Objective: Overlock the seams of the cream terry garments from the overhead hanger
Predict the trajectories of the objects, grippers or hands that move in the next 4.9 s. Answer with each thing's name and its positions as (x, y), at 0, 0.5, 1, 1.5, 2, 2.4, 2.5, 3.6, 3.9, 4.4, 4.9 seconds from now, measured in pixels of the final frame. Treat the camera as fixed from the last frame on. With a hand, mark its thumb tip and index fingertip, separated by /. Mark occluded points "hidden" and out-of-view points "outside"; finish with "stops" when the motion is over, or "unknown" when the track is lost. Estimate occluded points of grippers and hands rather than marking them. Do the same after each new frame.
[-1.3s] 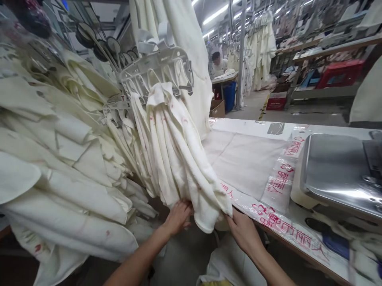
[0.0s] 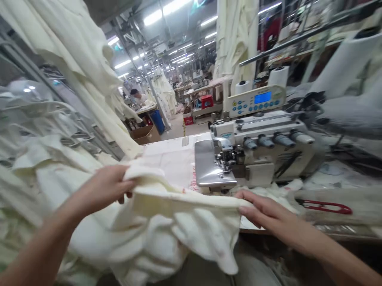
cream terry garment: (155, 222) (139, 198) (149, 193) (159, 191) (157, 194) (157, 197) (156, 196) (166, 193) (170, 186) (162, 185) (158, 192)
left hand: (138, 175)/(137, 179) (229, 183)/(227, 189) (220, 171)/(220, 173) (220, 168)/(221, 171) (218, 166)/(219, 170) (218, 166)/(219, 169) (218, 166)/(219, 168) (219, 166)/(218, 169) (218, 164)/(218, 167) (221, 175)/(224, 170) (235, 198)/(242, 196)
right hand: (230, 206)/(229, 213) (238, 182)/(231, 180) (236, 170)/(237, 175) (237, 167)/(236, 171) (245, 180)/(247, 179) (231, 184)/(236, 193) (233, 184)/(242, 193) (239, 190)/(229, 174) (239, 184)/(230, 171) (237, 186)/(241, 180) (241, 198)/(247, 188)

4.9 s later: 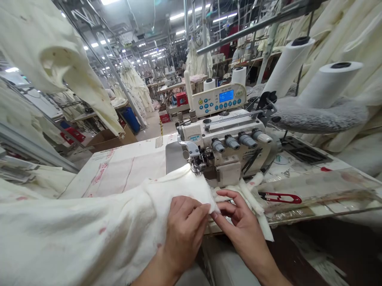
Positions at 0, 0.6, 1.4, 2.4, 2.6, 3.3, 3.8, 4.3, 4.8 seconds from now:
cream terry garment: (107, 226) (105, 228) (99, 222) (94, 235) (78, 250) (70, 252) (70, 253) (73, 251) (73, 251)
left hand: (204, 210)/(212, 207) (200, 199)/(202, 195) (178, 148)/(175, 144) (214, 214)/(211, 209) (182, 243)/(174, 227) (177, 235)/(177, 227) (176, 236)/(177, 228) (177, 236)/(179, 228) (176, 232)/(178, 225)
right hand: (211, 208)/(217, 193) (220, 210)/(210, 207) (211, 187)/(208, 184) unknown

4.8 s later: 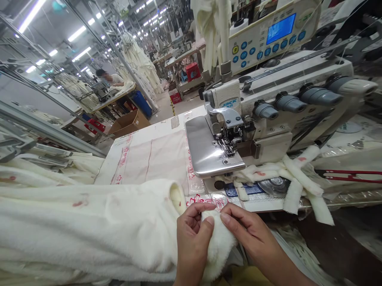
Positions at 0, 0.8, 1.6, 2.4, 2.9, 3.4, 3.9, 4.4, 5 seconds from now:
cream terry garment: (113, 229) (114, 229) (88, 229) hidden hidden hidden hidden hidden hidden
cream terry garment: hidden hidden hidden outside (74, 258) outside (105, 241) (98, 245) (86, 243)
left hand: (212, 214)/(212, 207) (202, 212)/(198, 204) (139, 174)/(127, 162) outside (61, 263)/(58, 260) (134, 274)/(118, 218) (124, 169)/(112, 155) (190, 217)/(194, 205) (190, 226)/(187, 213)
right hand: (221, 214)/(227, 231) (220, 223)/(218, 231) (271, 207)/(265, 186) unknown

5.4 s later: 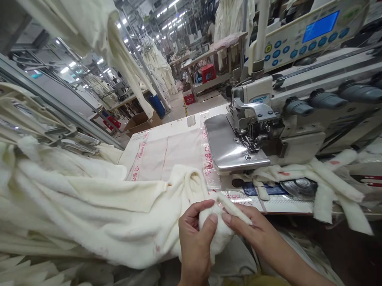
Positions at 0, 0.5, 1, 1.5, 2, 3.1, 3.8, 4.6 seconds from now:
cream terry garment: (125, 213) (126, 211) (127, 210) (129, 210) (131, 210) (133, 211) (135, 211) (136, 212)
left hand: (215, 212)/(210, 203) (220, 215)/(214, 208) (222, 216)/(215, 209) (222, 216)/(215, 208) (225, 219)/(218, 211) (229, 222)/(218, 211) (229, 220)/(218, 209) (228, 224)/(222, 213)
right hand: (220, 214)/(211, 214) (221, 212)/(220, 223) (222, 216)/(224, 227) (222, 216)/(223, 225) (225, 219)/(222, 226) (228, 213)/(217, 213) (229, 210)/(218, 210) (230, 216)/(228, 221)

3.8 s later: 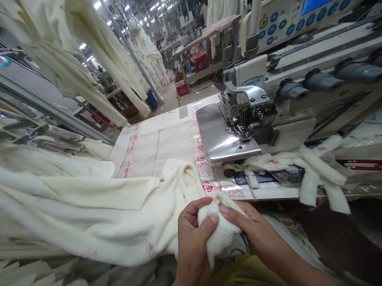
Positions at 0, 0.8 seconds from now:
right hand: (220, 202)/(209, 202) (221, 208)/(219, 213)

